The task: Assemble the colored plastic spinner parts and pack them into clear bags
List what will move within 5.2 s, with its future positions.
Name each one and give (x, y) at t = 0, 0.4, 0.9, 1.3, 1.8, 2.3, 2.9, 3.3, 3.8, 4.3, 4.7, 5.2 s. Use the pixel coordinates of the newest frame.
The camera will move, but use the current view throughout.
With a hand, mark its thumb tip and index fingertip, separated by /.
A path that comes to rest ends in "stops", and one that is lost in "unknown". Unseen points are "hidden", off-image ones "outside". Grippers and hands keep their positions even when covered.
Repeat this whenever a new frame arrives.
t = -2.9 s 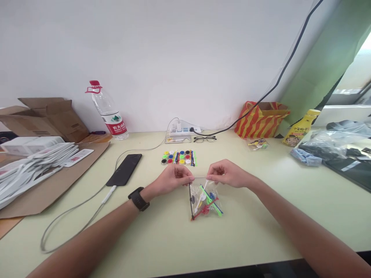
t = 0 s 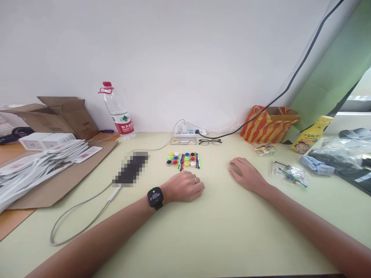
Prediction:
black spinner disc: (192, 154) (192, 154) (195, 159) (197, 164) (200, 170) (207, 164) (214, 159) stops
red spinner disc: (192, 159) (192, 159) (197, 164) (200, 169) (205, 175) (206, 177) (207, 179) (199, 175) (227, 164) stops
white spinner disc: (193, 164) (193, 164) (199, 170) (204, 175) (212, 182) (219, 164) hidden hidden hidden hidden (235, 167) (235, 167)
yellow spinner disc: (187, 163) (187, 163) hidden hidden hidden (198, 177) (198, 161) stops
green spinner disc: (187, 158) (187, 158) (191, 165) (194, 170) (198, 177) hidden hidden hidden hidden hidden (188, 162) (188, 162)
blue spinner stick: hidden hidden hidden hidden hidden hidden hidden hidden hidden hidden (203, 165) (217, 156)
left hand: (203, 188)/(195, 194) (204, 188)/(195, 192) (206, 187)/(197, 188) (204, 186)/(191, 191) (203, 181)/(207, 169) (199, 179)/(205, 175) (203, 187)/(208, 180) (199, 178)/(202, 176) (202, 187)/(212, 178) (202, 183)/(206, 171) (203, 184)/(207, 171) unknown
right hand: (231, 170)/(229, 166) (206, 163)/(205, 154) (186, 164)/(183, 158) (196, 164)/(193, 162) (201, 187)/(200, 160) (218, 169)/(213, 161) (226, 163)/(220, 160) (229, 160)/(224, 158) (226, 161)/(224, 163) (224, 158)/(221, 160) (208, 167)/(206, 170) (216, 157)/(215, 158)

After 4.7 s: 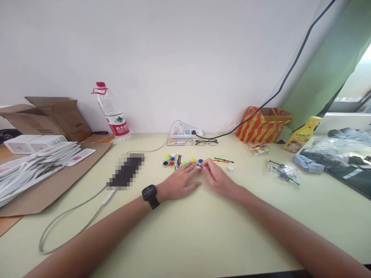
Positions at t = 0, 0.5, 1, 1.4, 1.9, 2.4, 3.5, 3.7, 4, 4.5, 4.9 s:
blue spinner disc: (200, 161) (200, 161) (200, 161) (195, 176) (200, 185) (200, 189) (199, 185) (200, 186) (200, 187) (202, 192) (202, 192)
blue spinner stick: (200, 166) (213, 156) (209, 159) (202, 177) (216, 185) (196, 190) (198, 184) (197, 184) (199, 185) (202, 191) (202, 191)
right hand: (205, 168)/(203, 170) (213, 157)/(211, 158) (209, 159)/(212, 161) (208, 179)/(207, 177) (218, 187)/(214, 181) (203, 187)/(202, 181) (202, 184)/(203, 183) (202, 186)/(205, 186) (205, 179)/(206, 180) (223, 159)/(223, 171) (214, 177)/(220, 184)

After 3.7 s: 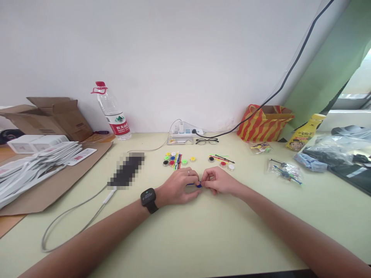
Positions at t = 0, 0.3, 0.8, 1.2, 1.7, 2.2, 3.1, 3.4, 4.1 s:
blue spinner disc: (199, 185) (199, 187) (201, 192) stops
blue spinner stick: (197, 184) (198, 185) (201, 191) stops
left hand: (200, 192)/(199, 189) (199, 196)/(201, 186) (186, 174)/(188, 171) (187, 182)/(180, 186) stops
right hand: (201, 185)/(204, 185) (205, 178)/(206, 180) (222, 158)/(223, 171) (214, 176)/(220, 183) (215, 171)/(212, 177) (219, 162)/(213, 169) (227, 164)/(222, 160) (224, 166)/(221, 166) (228, 163)/(222, 162)

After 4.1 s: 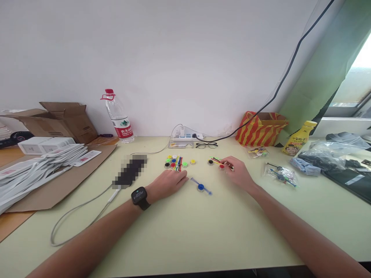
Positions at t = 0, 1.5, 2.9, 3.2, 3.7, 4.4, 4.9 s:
blue spinner disc: (201, 187) (201, 187) (201, 187) (204, 188) (227, 175) (230, 174) (230, 174)
black spinner disc: (210, 162) (210, 162) (195, 183) (196, 184) (198, 187) stops
blue spinner stick: (201, 186) (201, 186) (201, 186) (200, 188) (223, 178) (232, 168) (232, 168)
black spinner stick: (223, 162) (222, 161) (204, 176) (211, 177) (221, 178) (197, 183) (202, 182)
left hand: (188, 178)/(181, 183) (187, 178)/(181, 182) (192, 184)/(195, 182) (192, 186)/(196, 185) (193, 188)/(197, 187) (198, 189)/(197, 179) (198, 190)/(201, 187)
right hand: (225, 165)/(220, 164) (223, 163)/(221, 164) (213, 175)/(210, 179) (205, 191)/(201, 190) (228, 178)/(226, 180) (206, 182)/(204, 181) (205, 183)/(204, 182)

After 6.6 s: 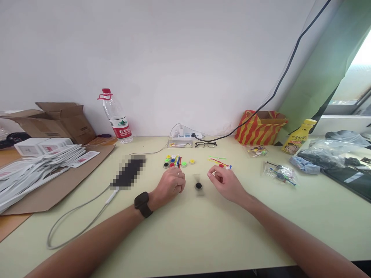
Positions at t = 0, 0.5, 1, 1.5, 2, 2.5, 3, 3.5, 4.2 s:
left hand: (176, 183)/(178, 193) (177, 184)/(177, 194) (179, 183)/(179, 194) (177, 186)/(179, 195) (177, 186)/(179, 195) (177, 187)/(180, 195) (177, 187)/(182, 194) (177, 186)/(186, 193) (176, 187)/(185, 193)
right hand: (209, 175)/(212, 180) (208, 177)/(211, 183) (207, 178)/(211, 184) (208, 180)/(213, 185) (213, 183)/(222, 186) (212, 185)/(222, 187) (212, 186)/(221, 187) (212, 186)/(221, 188) (204, 191)/(199, 189)

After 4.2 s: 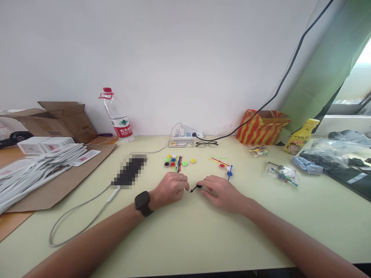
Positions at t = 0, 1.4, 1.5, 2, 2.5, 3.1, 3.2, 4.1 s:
black spinner disc: (199, 185) hidden hidden hidden hidden (247, 177) stops
white spinner disc: hidden (228, 169) (223, 174) (190, 184) (197, 182) (201, 180) stops
black spinner stick: (196, 187) hidden hidden (247, 175) stops
red spinner stick: (220, 161) (220, 161) (220, 161) (218, 161) (215, 165) (206, 168) (204, 167) (210, 167)
green spinner stick: (219, 158) (219, 158) (219, 158) (215, 159) (210, 162) (204, 163) stops
left hand: (177, 186)/(186, 192) (177, 187)/(185, 193) (178, 185)/(188, 192) (192, 188)/(202, 180) (193, 190)/(202, 183) (193, 193)/(204, 185) (193, 193)/(205, 185) (192, 180)/(199, 181)
right hand: (204, 191)/(199, 189) (230, 171)/(228, 173) (225, 175)/(222, 177) (219, 167)/(217, 161) (216, 173)/(213, 166) (209, 180)/(204, 172) (207, 181)/(202, 171) (209, 179)/(205, 184)

